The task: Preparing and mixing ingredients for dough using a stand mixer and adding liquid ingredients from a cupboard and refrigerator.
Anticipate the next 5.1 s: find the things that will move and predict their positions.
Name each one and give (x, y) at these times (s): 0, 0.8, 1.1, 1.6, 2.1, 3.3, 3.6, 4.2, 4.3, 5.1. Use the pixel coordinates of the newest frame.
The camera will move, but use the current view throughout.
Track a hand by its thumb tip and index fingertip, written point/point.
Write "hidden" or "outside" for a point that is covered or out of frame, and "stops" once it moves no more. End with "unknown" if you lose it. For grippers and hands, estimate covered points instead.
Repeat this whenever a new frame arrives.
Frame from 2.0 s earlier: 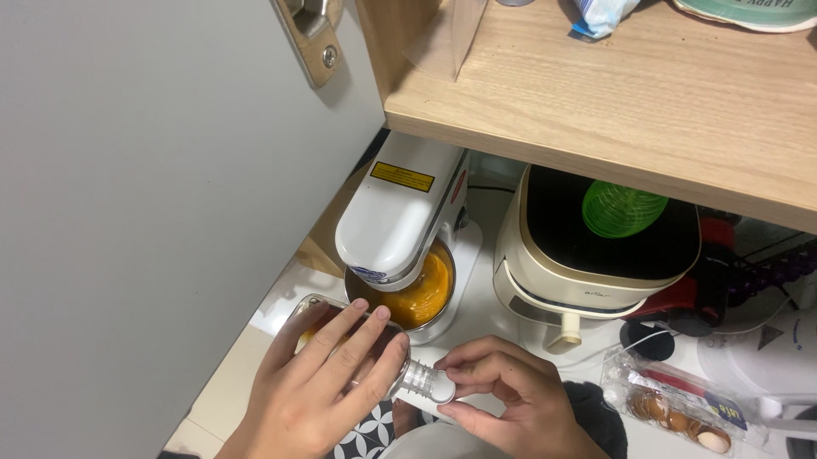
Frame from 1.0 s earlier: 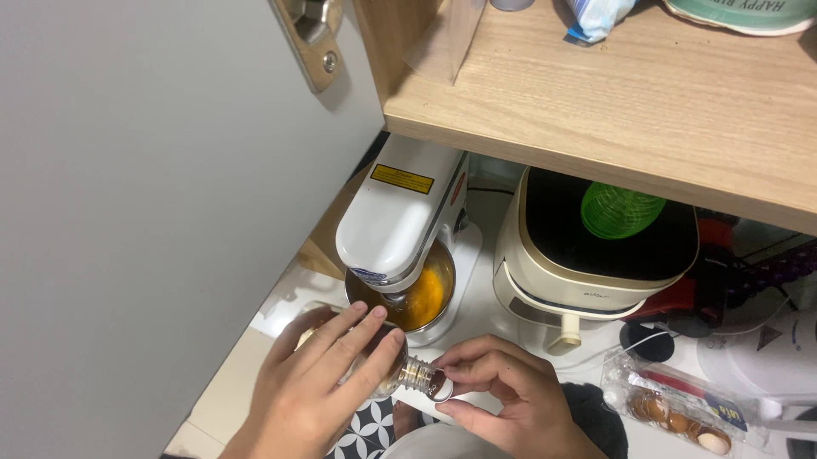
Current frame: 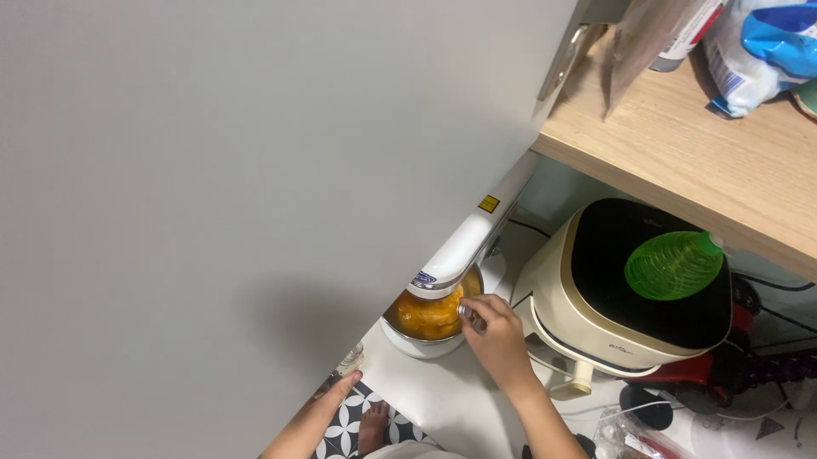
small clear glass bottle: (342, 370) (379, 370) (391, 352) (409, 346) (407, 343) (352, 365) (375, 368) (475, 371) (482, 373) (500, 389)
small silver bottle cap: (465, 310) (463, 344) (463, 377) (467, 386) (466, 387) (463, 313) (472, 307) (518, 354) (520, 359) (526, 380)
left hand: (361, 372)/(342, 338) (390, 374)/(384, 330) (407, 362)/(425, 329) (427, 372)/(444, 336) (430, 373)/(446, 338) (375, 372)/(358, 346) (401, 380)/(384, 344) (496, 395)/(486, 350) (505, 397)/(495, 351) (532, 413)/(524, 367)
right hand: (463, 318)/(462, 300) (462, 360)/(469, 324) (461, 395)/(464, 359) (464, 406)/(466, 369) (460, 406)/(464, 370) (461, 321)/(464, 303) (474, 321)/(479, 305) (528, 372)/(515, 339) (535, 377)/(517, 343) (544, 409)/(507, 370)

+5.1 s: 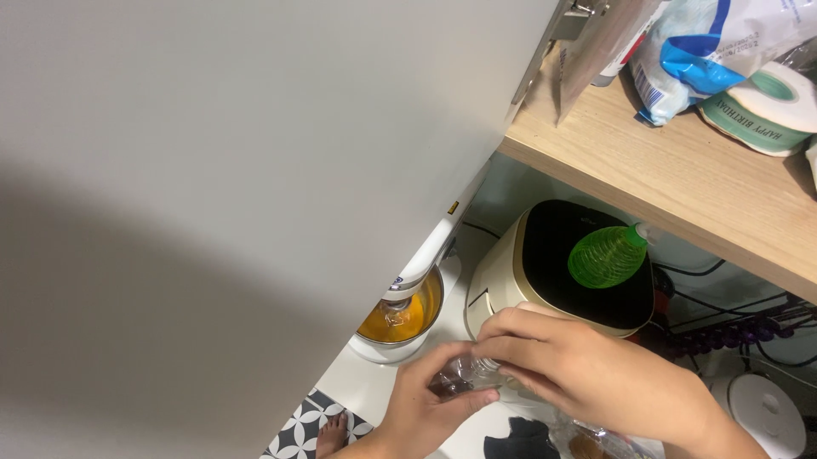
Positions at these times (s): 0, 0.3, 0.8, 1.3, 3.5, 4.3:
small clear glass bottle: (462, 377) (476, 386) (525, 386) (576, 415) hidden hidden
small silver bottle cap: (488, 362) (514, 363) (565, 363) (664, 430) hidden hidden
grey cupboard door: (236, 204) (236, 204) (236, 204) (236, 204) (236, 204) outside
left hand: (492, 396)/(483, 355) (496, 409)/(496, 367) (540, 403)/(531, 348) (570, 438)/(587, 390) outside outside
right hand: (505, 387)/(470, 355) (525, 388)/(495, 368) (554, 382)/(590, 353) outside/(693, 412) unknown

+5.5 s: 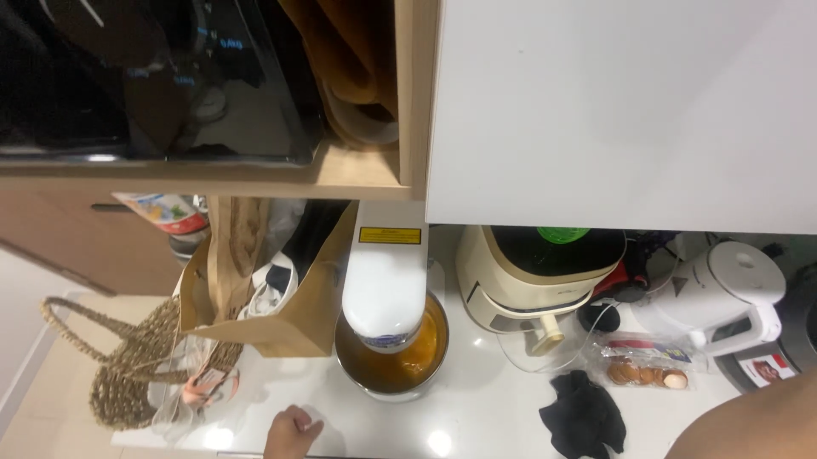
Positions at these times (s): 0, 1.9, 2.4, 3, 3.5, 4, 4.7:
clear plastic egg carton with eggshells: (645, 363) (645, 363) (645, 363) (651, 358) (693, 385) (720, 422) (719, 432)
whole brown egg: hidden hidden hidden (640, 347) (674, 371) (711, 396) (623, 348)
right hand: (665, 357)/(657, 327) (502, 383)/(507, 397) (674, 417)/(673, 418) (691, 387)/(688, 376) (727, 423)/(722, 410) outside/(771, 452) outside

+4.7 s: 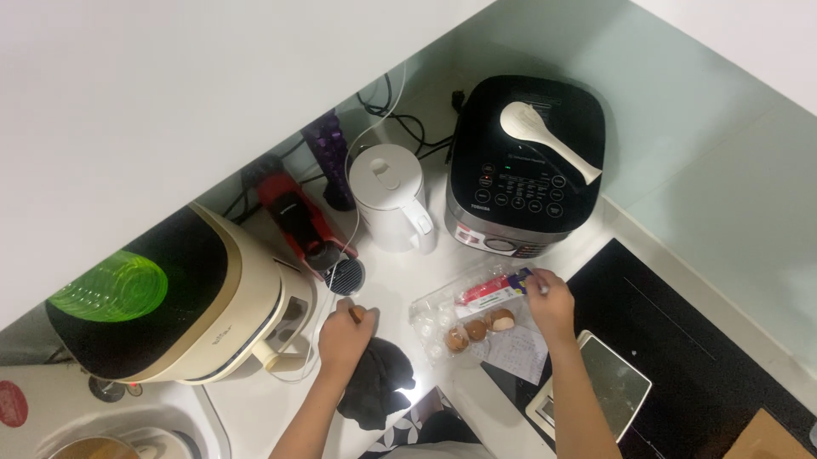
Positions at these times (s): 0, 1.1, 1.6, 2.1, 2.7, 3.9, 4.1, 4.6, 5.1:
clear plastic egg carton with eggshells: (472, 315) (519, 371) hidden hidden hidden hidden hidden hidden hidden
right hand: (533, 278)/(537, 269) outside outside outside outside outside outside outside outside

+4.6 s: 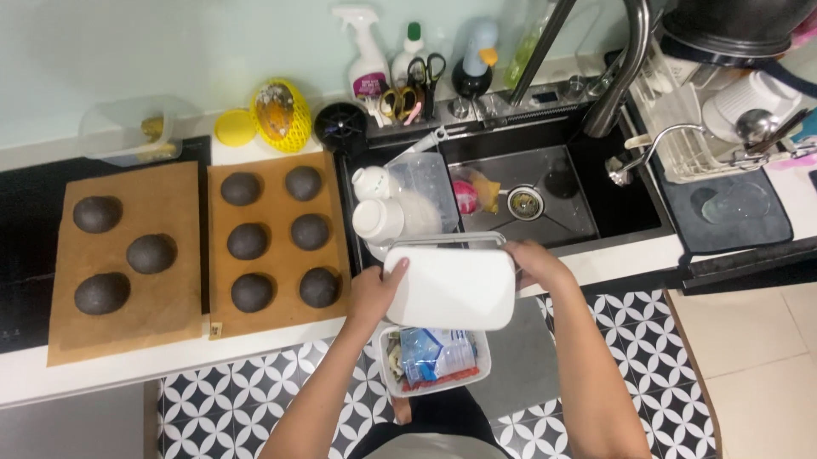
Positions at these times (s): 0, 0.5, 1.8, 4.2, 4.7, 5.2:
clear plastic egg carton with eggshells: hidden hidden hidden outside outside (111, 387)
white trash bin lid with grey frame: (449, 284) (446, 257) (427, 266) stops
left hand: (407, 263)/(389, 287) (391, 254)/(381, 277) (405, 388)/(413, 379) outside outside unknown
right hand: (505, 242)/(502, 253) (501, 246)/(504, 253) (494, 315)/(499, 315) unknown

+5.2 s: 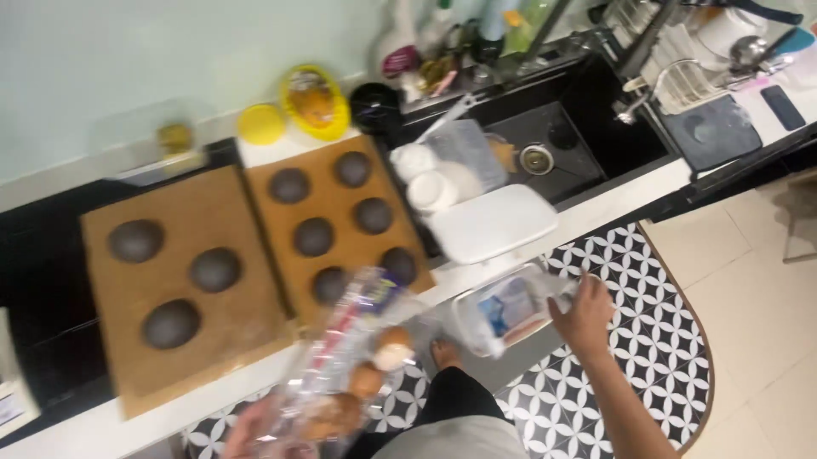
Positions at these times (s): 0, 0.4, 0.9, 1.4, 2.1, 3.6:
clear plastic egg carton with eggshells: (267, 398) (528, 322) (534, 316) (539, 310) (525, 317) (527, 308)
translucent white trash bag: (508, 310) (508, 310) (508, 310) (508, 310) (516, 332) (518, 323)
right hand: (549, 302)/(580, 273) (574, 296)/(574, 292) (577, 287)/(573, 288) (563, 305)/(568, 285) (545, 339)/(531, 300) (541, 341)/(529, 301)

